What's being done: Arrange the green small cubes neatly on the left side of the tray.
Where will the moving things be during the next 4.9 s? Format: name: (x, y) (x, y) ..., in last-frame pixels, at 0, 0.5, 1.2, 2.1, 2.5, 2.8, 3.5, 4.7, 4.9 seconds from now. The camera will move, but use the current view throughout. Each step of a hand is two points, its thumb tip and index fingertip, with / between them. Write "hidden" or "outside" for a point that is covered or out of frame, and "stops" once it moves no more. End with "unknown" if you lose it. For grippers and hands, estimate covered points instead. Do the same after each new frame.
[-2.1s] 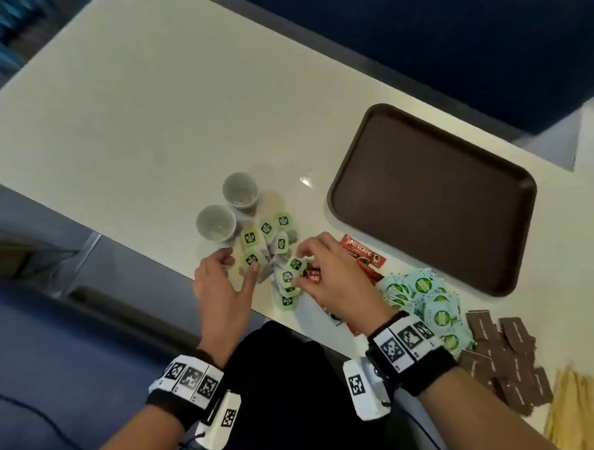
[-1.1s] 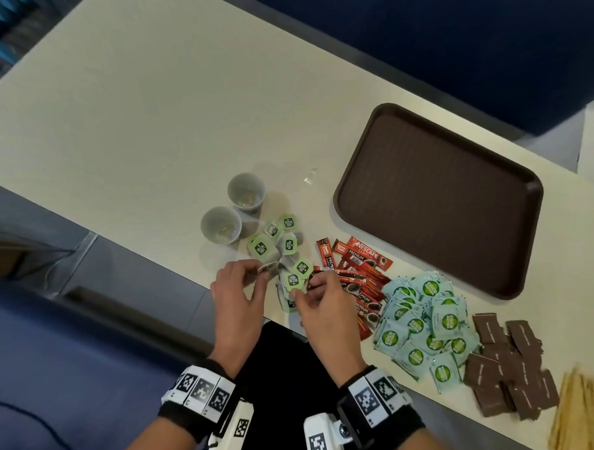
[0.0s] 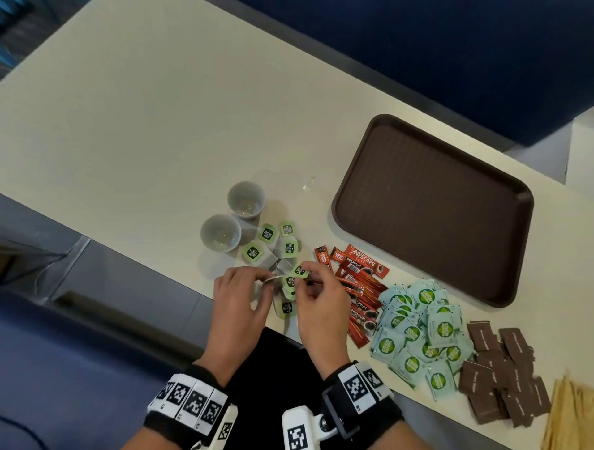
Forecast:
green-tagged tea bag: (300, 271) (325, 249) (344, 239) hidden hidden (342, 174) (405, 133) (397, 110) (396, 111)
green-tagged tea bag: hidden hidden hidden hidden hidden hidden (379, 157) (365, 143) (366, 144)
green-tagged tea bag: hidden hidden hidden (334, 209) (318, 204) (322, 187) (364, 140) (352, 128) (353, 130)
left hand: (269, 286)/(272, 279) (285, 270)/(287, 259) (296, 248)/(301, 232) (335, 213)/(330, 205) (324, 209)/(327, 210) (342, 185)/(338, 187) (378, 139)/(374, 141) (364, 128)/(363, 127) (365, 129)/(362, 129)
right hand: (299, 277)/(299, 264) (331, 261)/(329, 246) (353, 250)/(348, 236) (340, 223)/(340, 204) (339, 206)/(339, 198) (345, 179)/(344, 176) (399, 143)/(398, 141) (398, 119)/(397, 114) (395, 119)/(395, 114)

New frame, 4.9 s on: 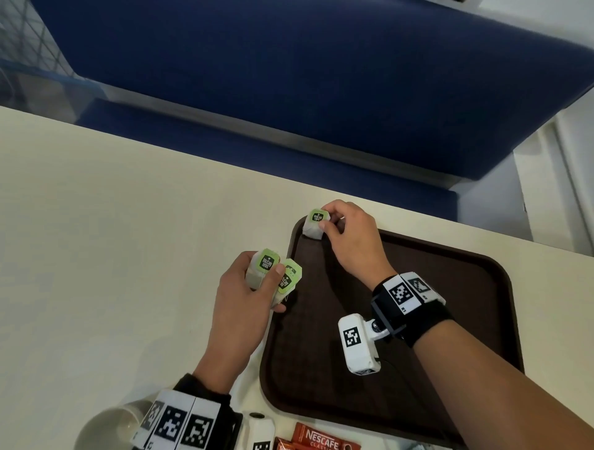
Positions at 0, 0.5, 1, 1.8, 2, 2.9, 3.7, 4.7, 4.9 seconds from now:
green-tagged tea bag: (293, 269) (292, 271) (294, 259) (310, 250) (317, 248) (311, 232) (315, 223) stops
green-tagged tea bag: (285, 281) (284, 283) (288, 273) (300, 267) (301, 268) (281, 253) (300, 246) (310, 246) (311, 241)
green-tagged tea bag: (264, 266) (263, 269) (265, 263) (279, 257) (279, 258) (259, 245) (277, 242) (259, 251) (259, 251)
left hand: (279, 262)/(277, 260) (279, 264)/(276, 258) (280, 258)/(278, 254) (295, 256)/(296, 250) (297, 258)/(296, 250) (274, 245)/(276, 237) (290, 241)/(291, 236) (272, 250)/(274, 246) (267, 253)/(274, 247)
right hand: (322, 221)/(320, 214) (323, 220)/(326, 207) (305, 244)/(301, 247) (316, 247)/(315, 240) (320, 246)/(319, 242) (315, 225)/(314, 219) (298, 245)/(300, 240) (311, 241)/(312, 236) (311, 235)/(312, 230)

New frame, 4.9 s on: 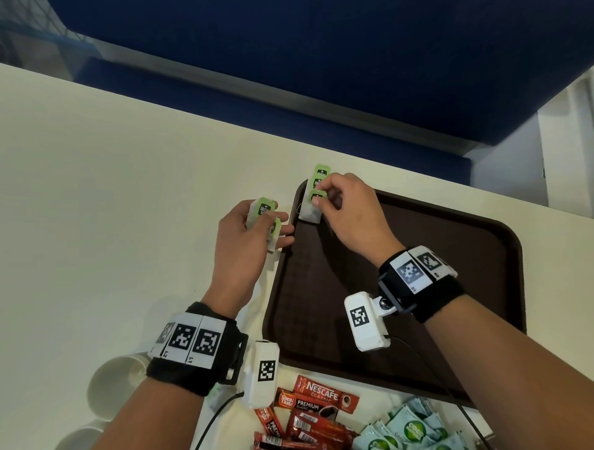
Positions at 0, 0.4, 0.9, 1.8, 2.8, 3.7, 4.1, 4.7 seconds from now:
green-tagged tea bag: (315, 203) (316, 198) (317, 191) stops
green-tagged tea bag: (261, 212) (270, 210) (306, 209) (311, 210) hidden (315, 203) stops
green-tagged tea bag: (274, 234) (280, 234) (291, 243) (266, 221) (292, 222) (308, 229) (310, 221) (310, 218)
left hand: (269, 213)/(276, 209) (273, 217)/(281, 209) (301, 227)/(297, 212) (265, 217)/(264, 200) (298, 219)/(291, 203) (250, 225)/(257, 214) (251, 227)/(258, 218) (256, 227)/(261, 219)
right hand: (315, 197)/(317, 192) (320, 189)/(324, 176) (316, 203)/(318, 199) (316, 204)/(319, 200) (306, 213)/(304, 210) (312, 223)/(310, 216) (313, 216)/(313, 209) (313, 215)/(324, 197)

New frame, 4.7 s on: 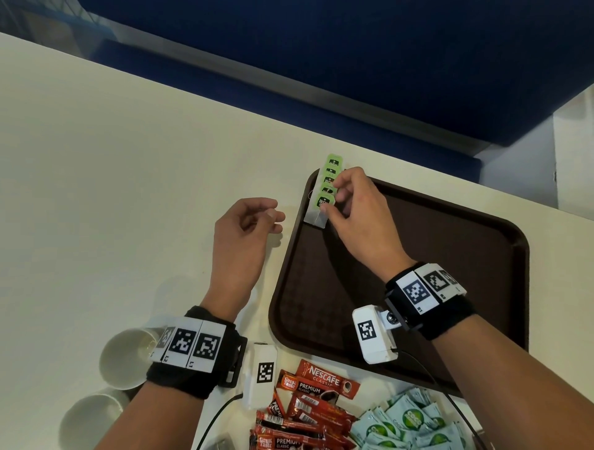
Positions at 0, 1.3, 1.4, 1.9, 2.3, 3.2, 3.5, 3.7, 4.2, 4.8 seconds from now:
left hand: (268, 212)/(273, 204) (203, 428)/(208, 409) (192, 443)/(190, 436) outside (210, 449)/(201, 441) outside/(202, 449) outside outside (218, 390)/(209, 379) (270, 245)/(318, 267)
right hand: (323, 204)/(335, 186) (241, 385)/(230, 374) (231, 377)/(222, 365) (197, 373)/(205, 342) (214, 376)/(220, 366) (191, 415)/(179, 373) (196, 414)/(184, 393) (200, 413)/(189, 391) (275, 356)/(269, 342) (288, 303)/(281, 292)

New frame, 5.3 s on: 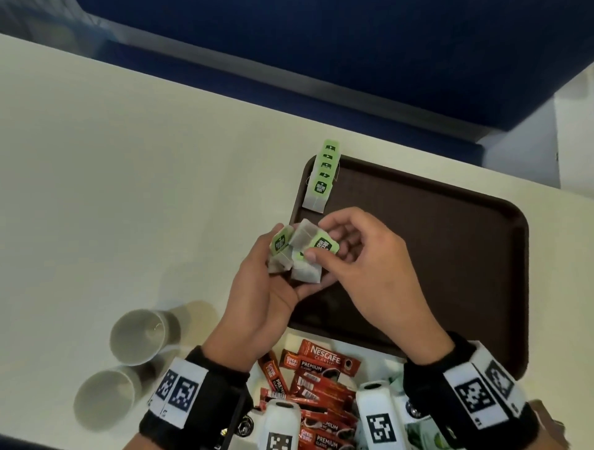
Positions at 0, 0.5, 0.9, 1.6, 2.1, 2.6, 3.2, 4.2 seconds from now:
green-tagged tea bag: (316, 240) (345, 200) (319, 207) (313, 194) stops
green-tagged tea bag: (306, 266) (296, 249) (278, 238) (284, 235) (312, 213) (308, 217) (307, 203) (307, 203)
green-tagged tea bag: (281, 244) (275, 241) (257, 231) (263, 228) (270, 236) (258, 238) (266, 240) (305, 227)
green-tagged tea bag: hidden hidden hidden hidden (284, 248) (276, 246) (282, 251) (268, 263)
left hand: (283, 231)/(311, 230) (281, 230)/(300, 225) (261, 219)/(281, 216) (267, 217)/(286, 214) (271, 225)/(287, 222) (260, 224)/(276, 220) (266, 227)/(285, 224) (255, 239)/(272, 235)
right hand: (308, 254)/(321, 228) (348, 208)/(353, 205) (320, 201)/(313, 196) (295, 201)/(303, 186) (317, 208)/(326, 200) (307, 213)/(313, 205) (288, 223)/(283, 193) (312, 218)/(313, 213)

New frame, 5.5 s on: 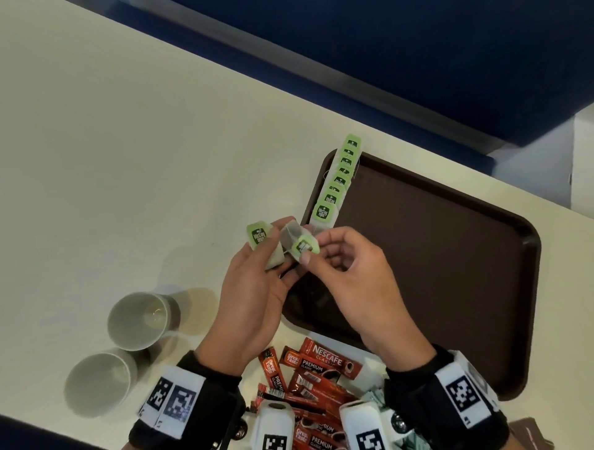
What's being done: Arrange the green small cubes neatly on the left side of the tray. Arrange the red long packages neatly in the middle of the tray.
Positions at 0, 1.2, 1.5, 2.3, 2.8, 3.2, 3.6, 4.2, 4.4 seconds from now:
green-tagged tea bag: (301, 242) (318, 232) (321, 225) stops
green-tagged tea bag: (263, 240) (246, 247) (251, 245) (328, 247) (314, 246) (314, 243) stops
left hand: (275, 234)/(292, 228) (253, 236)/(276, 230) (259, 235)/(281, 229) (266, 261)/(272, 244) (259, 277)/(264, 264) (258, 280)/(263, 267) (265, 287)/(271, 276) (292, 407)/(303, 373) outside/(314, 392)
right hand: (304, 254)/(312, 244) (324, 226)/(321, 215) (333, 222)/(334, 201) (335, 239)/(333, 238) (319, 239)/(319, 234) (319, 237)/(322, 223) (348, 239)/(357, 220) (344, 419)/(349, 389) outside/(336, 401)

